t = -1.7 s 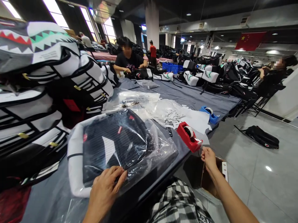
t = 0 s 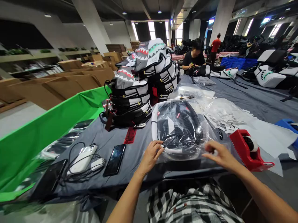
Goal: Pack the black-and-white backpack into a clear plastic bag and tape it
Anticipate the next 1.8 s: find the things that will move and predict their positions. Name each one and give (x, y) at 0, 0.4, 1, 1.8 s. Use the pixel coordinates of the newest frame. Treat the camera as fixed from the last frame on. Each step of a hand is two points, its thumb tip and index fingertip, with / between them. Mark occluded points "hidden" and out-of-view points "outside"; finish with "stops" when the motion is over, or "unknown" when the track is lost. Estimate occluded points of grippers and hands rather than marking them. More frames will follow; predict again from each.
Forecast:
strip of clear tape: hidden hidden (264, 163) (165, 148)

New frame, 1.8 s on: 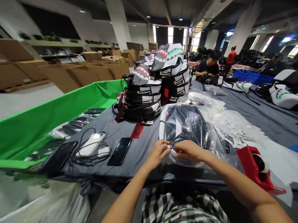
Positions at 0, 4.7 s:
black-and-white backpack in clear plastic bag: (184, 130) (82, 117)
shark-mouth print backpack: (169, 59) (176, 146)
left hand: (170, 149)/(168, 152) (159, 170)/(154, 153)
right hand: (175, 155)/(179, 155) (200, 188)/(200, 184)

